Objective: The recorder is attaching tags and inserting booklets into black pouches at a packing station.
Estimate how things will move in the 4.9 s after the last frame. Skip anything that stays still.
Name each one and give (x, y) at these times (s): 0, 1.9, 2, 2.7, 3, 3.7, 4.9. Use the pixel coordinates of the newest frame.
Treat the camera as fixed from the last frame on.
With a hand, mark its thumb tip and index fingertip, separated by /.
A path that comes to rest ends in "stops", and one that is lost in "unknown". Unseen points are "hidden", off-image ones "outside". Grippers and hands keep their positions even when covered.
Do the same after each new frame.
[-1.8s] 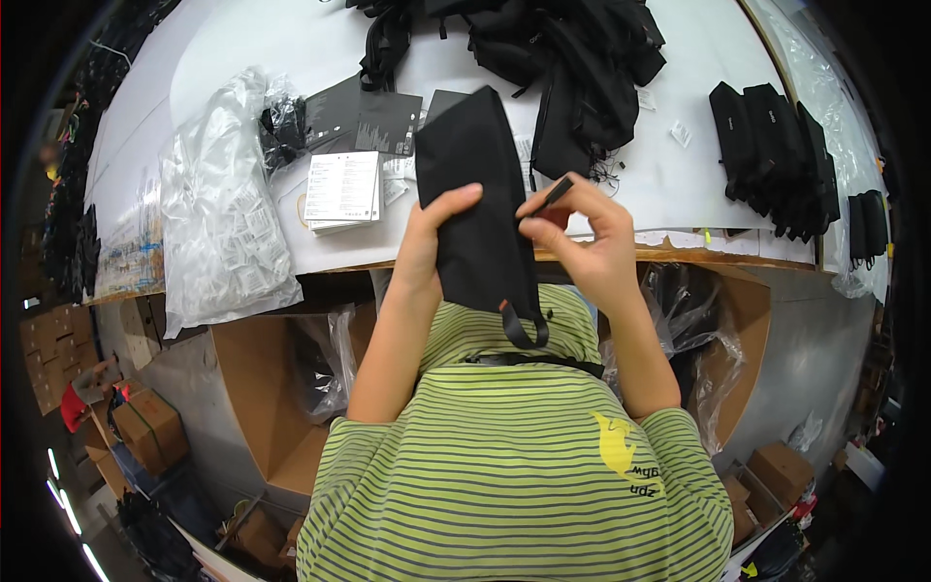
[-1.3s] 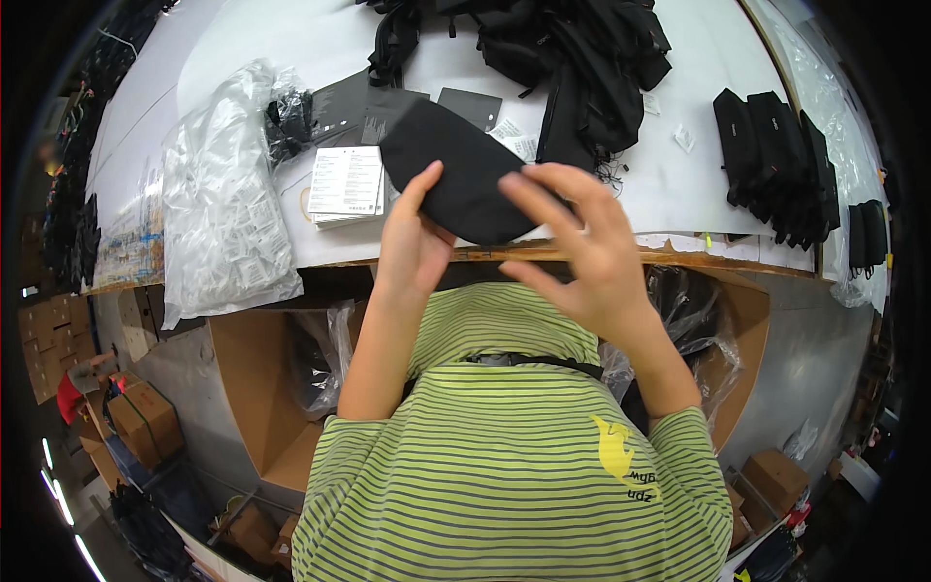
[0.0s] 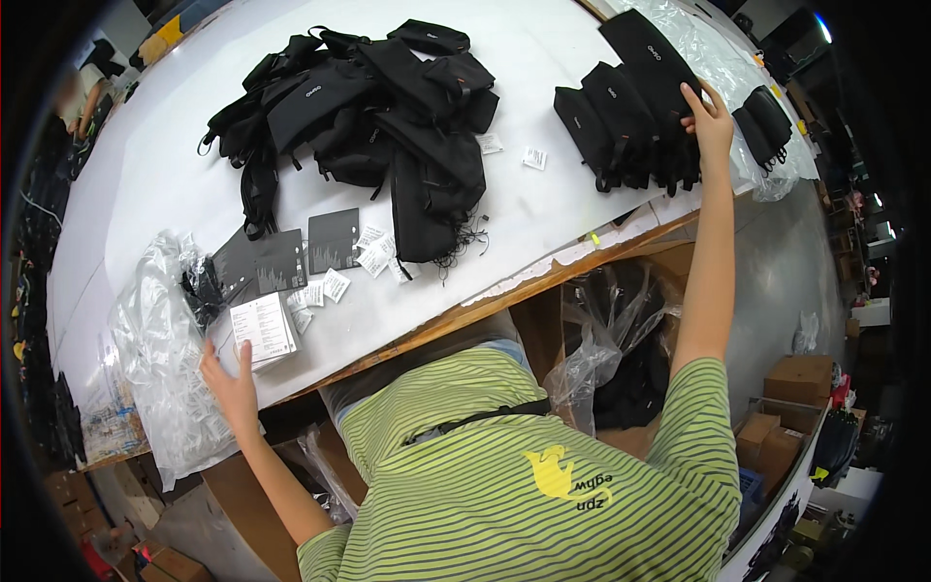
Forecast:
black zippered pouch: (649, 55) (611, 91) stops
black zippered pouch: (419, 210) (419, 210) (419, 210) (419, 210) (419, 210) (419, 210) (348, 218)
folded gray and white hang tag: (262, 329) (362, 328) (364, 330) (389, 325) (390, 327) (405, 360) (460, 317)
thin black tag string: hidden (477, 158) (478, 157) (474, 191) (457, 231) (419, 325) (461, 294)
left hand: (239, 346)/(212, 339) (372, 326)/(361, 322) (374, 327)/(364, 322) (398, 322)/(386, 319) (400, 321)/(388, 312) (396, 338)/(405, 330) (316, 273)/(314, 252)
right hand: (682, 84)/(690, 79) (488, 159)/(494, 155) (491, 157)/(495, 154) (488, 194)/(489, 188) (456, 256)/(457, 251) (424, 322)/(427, 313) (470, 303)/(471, 307)

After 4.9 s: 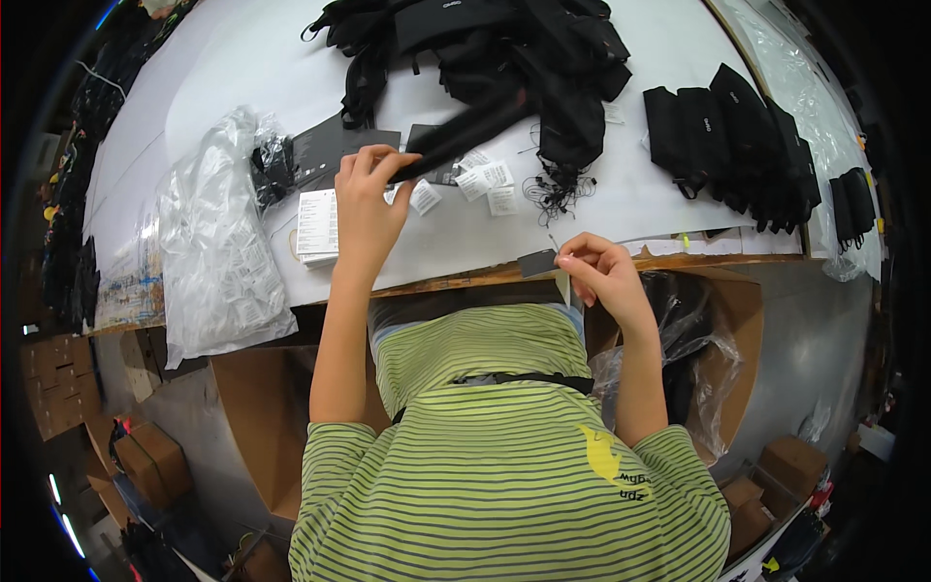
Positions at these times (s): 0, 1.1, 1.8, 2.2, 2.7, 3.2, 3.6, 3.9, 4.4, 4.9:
black zippered pouch: (463, 134) (468, 215) (451, 212) (452, 210) (455, 209) (445, 209) (451, 202) (467, 202) (477, 188) (470, 217)
folded gray and white hang tag: (547, 269) (507, 296) (506, 289) (505, 269) (506, 273) (510, 258) (515, 320) (522, 291) stops
thin black tag string: (554, 246) (499, 284) (478, 265) (503, 272) (505, 268) (492, 283) (512, 281) (524, 279) (525, 274) hidden
left hand: (407, 181)/(413, 159) (488, 285)/(485, 275) (428, 266)/(433, 262) (491, 278)/(489, 276) (495, 278)/(491, 281) (493, 290)/(487, 290) (512, 330)/(508, 321) (466, 260)/(464, 249) (473, 263)/(471, 243) (461, 249)/(463, 230)
right hand: (561, 258)/(560, 263) (521, 284)/(523, 277) (527, 263)/(535, 253) (516, 263)/(514, 253) (513, 265)/(513, 249) (495, 269)/(494, 255) (468, 246)/(472, 227) (499, 221)/(500, 211) (506, 219)/(512, 208) (519, 221)/(519, 213)

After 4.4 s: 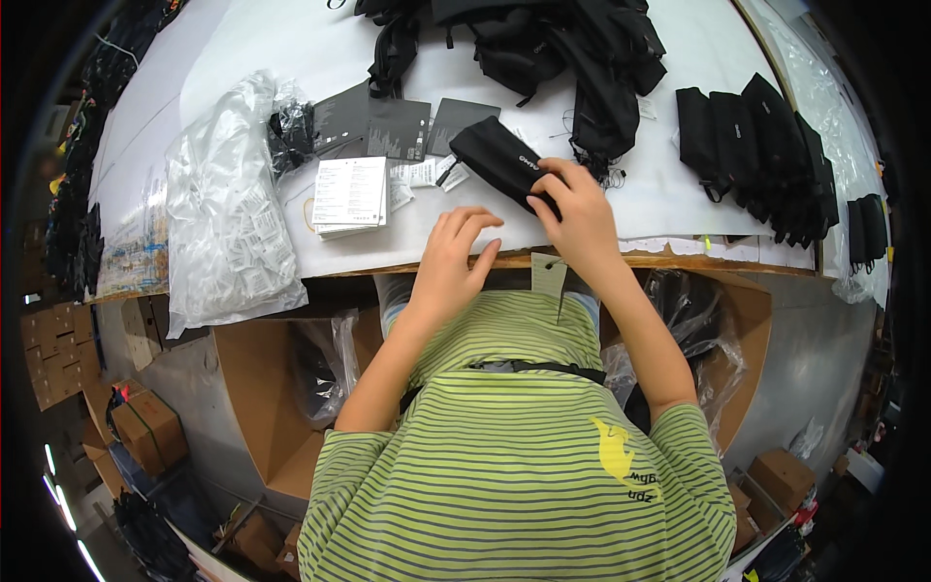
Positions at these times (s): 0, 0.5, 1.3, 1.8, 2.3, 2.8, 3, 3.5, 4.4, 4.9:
black zippered pouch: (509, 169) (503, 198) (468, 229) (465, 235) (466, 239) (464, 265) (465, 264) (440, 239) (483, 342) (492, 283)
folded gray and white hang tag: (548, 278) (549, 279) hidden hidden (523, 299) (535, 306) (531, 301) (541, 272) (580, 205) (507, 256)
thin black tag string: (550, 262) hidden hidden hidden hidden hidden hidden hidden (598, 278) hidden
left hand: (498, 246)/(498, 224) (488, 230)/(493, 211) (465, 256)/(472, 241) (458, 268)/(462, 252) (458, 267)/(464, 252) (468, 317)/(470, 291) (464, 320)/(460, 299) (446, 286)/(434, 268) (472, 368)/(454, 358) (493, 332)/(486, 310)
right hand: (535, 203)/(542, 193) (553, 207)/(554, 199) (521, 247)/(522, 238) (513, 260)/(513, 253) (518, 241)/(515, 234) (508, 253)/(503, 241) (504, 276)/(501, 226) (524, 286)/(525, 264) (584, 211)/(563, 218) (533, 270)/(542, 266)

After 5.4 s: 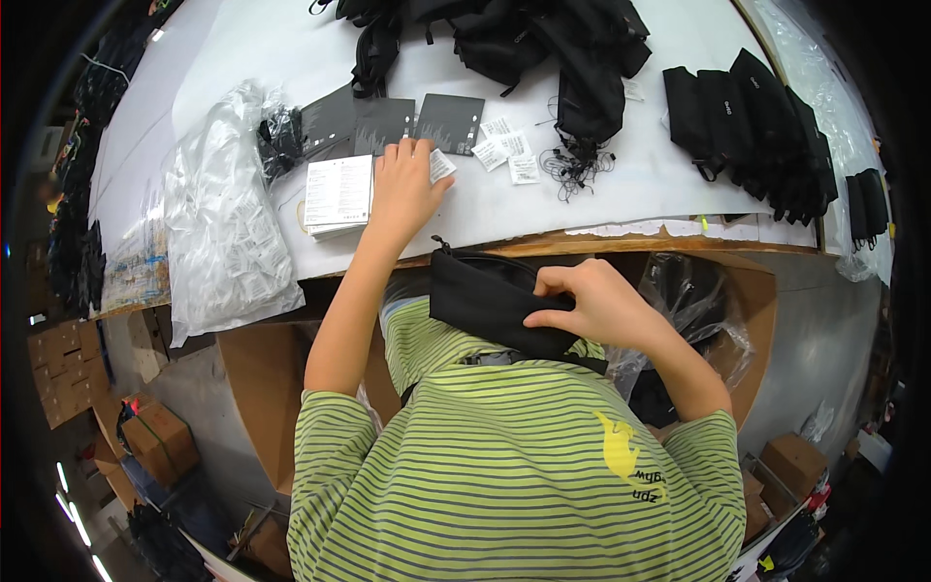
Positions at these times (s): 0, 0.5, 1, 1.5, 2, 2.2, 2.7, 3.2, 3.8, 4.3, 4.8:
black zippered pouch: (503, 303) (509, 227) (451, 194) (478, 206) (487, 220) (480, 216) (493, 243) (486, 241) (441, 206) (448, 198) (481, 222)
small white desiccant packet: (454, 181) (514, 203) hidden hidden hidden hidden hidden hidden hidden hidden hidden
left hand: (449, 169)/(439, 163) (486, 199)/(480, 180) (463, 208)/(453, 176) (490, 213)/(481, 188) (501, 230)/(492, 204) (501, 229)/(490, 202) (514, 248)/(509, 217) (491, 223)/(503, 199) (435, 173)/(462, 176) (426, 183)/(450, 179) (430, 246)/(411, 197)
right hand: (532, 327)/(545, 300) (556, 260)/(563, 245) (514, 229)/(521, 218) (530, 223)/(533, 212) (529, 236)/(535, 219) (538, 223)/(540, 211) (541, 162)/(545, 152) (532, 195)/(542, 190) (487, 278)/(495, 266) (500, 268)/(483, 225) (552, 228)/(547, 181)

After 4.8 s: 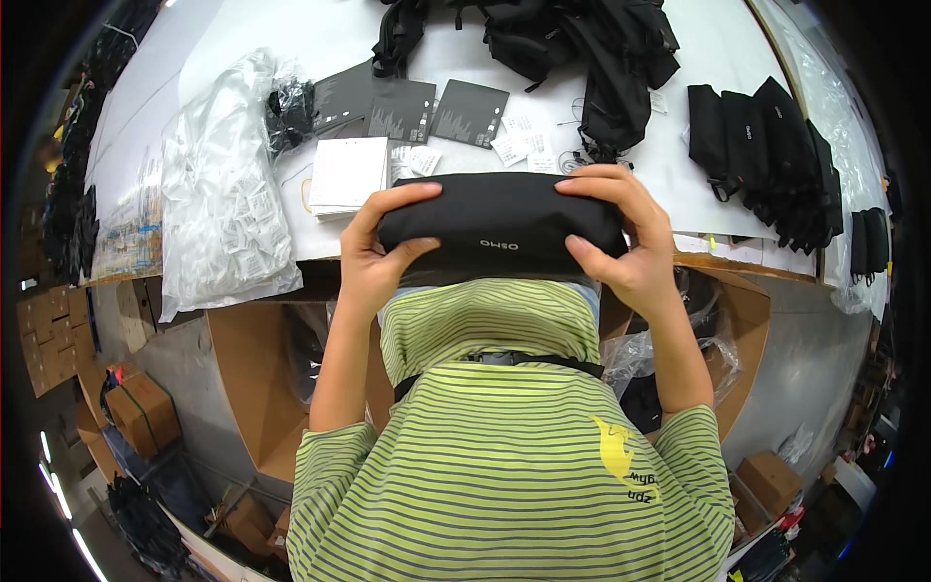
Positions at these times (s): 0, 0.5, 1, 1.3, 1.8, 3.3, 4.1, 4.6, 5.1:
black zippered pouch: (500, 226) (737, 94) (723, 114) stops
black zippered pouch: (399, 38) (399, 38) (399, 38) (399, 38) (399, 38) (399, 38) (399, 38) (392, 39) (423, 71)
folded gray and white hang tag: (351, 172) (351, 172) (351, 172) (351, 172) (346, 172) (475, 224) (510, 267) (532, 238) (515, 208)
thin black tag string: hidden hidden hidden hidden hidden (512, 198) (508, 242) (541, 202) (521, 194)
left hand: (438, 241)/(423, 189) (475, 430)/(449, 452) (473, 581)/outside (356, 144)/(319, 108) (346, 180)/(302, 162) (495, 221)/(493, 193) (500, 227)/(496, 227) (390, 67)/(371, 75) (455, 112)/(433, 110)
right hand: (568, 236)/(569, 188) (765, 148)/(776, 142) (700, 155)/(706, 143) (576, 147)/(576, 144) (573, 110)/(578, 108) (521, 210)/(515, 173) (518, 237)/(520, 242) (545, 221)/(539, 222) (522, 204)/(521, 204)

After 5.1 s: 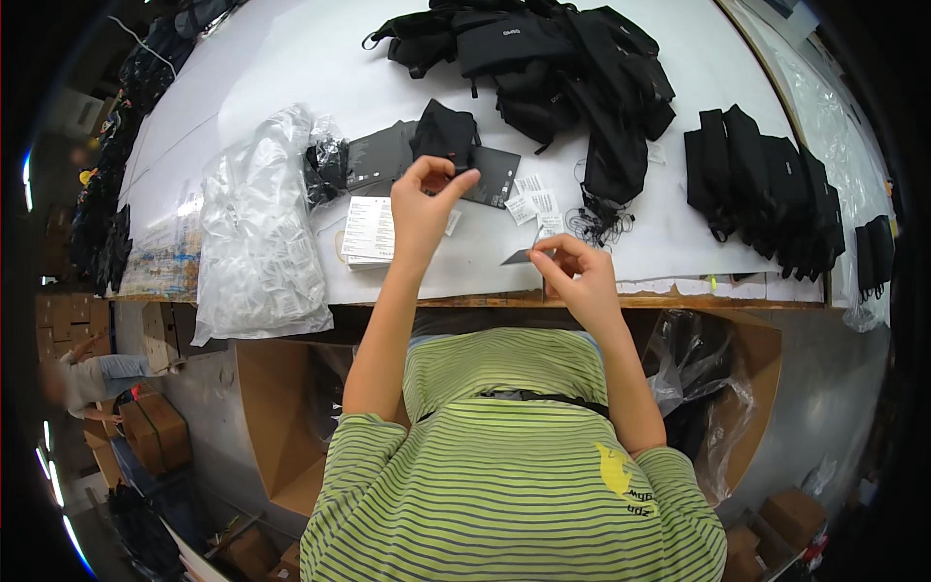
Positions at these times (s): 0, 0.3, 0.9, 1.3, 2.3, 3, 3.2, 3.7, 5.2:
black zippered pouch: (444, 138) (487, 187) (485, 203) (483, 205) (484, 208) (497, 234) (512, 258) (524, 285) (508, 290)
thin black tag string: (531, 249) (508, 238) (514, 257) (529, 270) (519, 284) hidden hidden hidden hidden
left hand: (472, 176)/(454, 173) (495, 239)/(496, 221) (466, 242)/(466, 240) (512, 275)/(510, 273) (515, 288)/(509, 286) (511, 295)/(525, 280) (481, 270)/(507, 252) (488, 306)/(507, 292) (480, 322)/(498, 308)
right hand: (532, 258)/(531, 258) (521, 250)/(521, 244) (553, 257)/(556, 248) (547, 264)/(548, 254) (531, 281)/(535, 265) (524, 253)/(521, 253) (536, 266)/(541, 262) (547, 260)/(557, 262) (539, 276)/(547, 274)

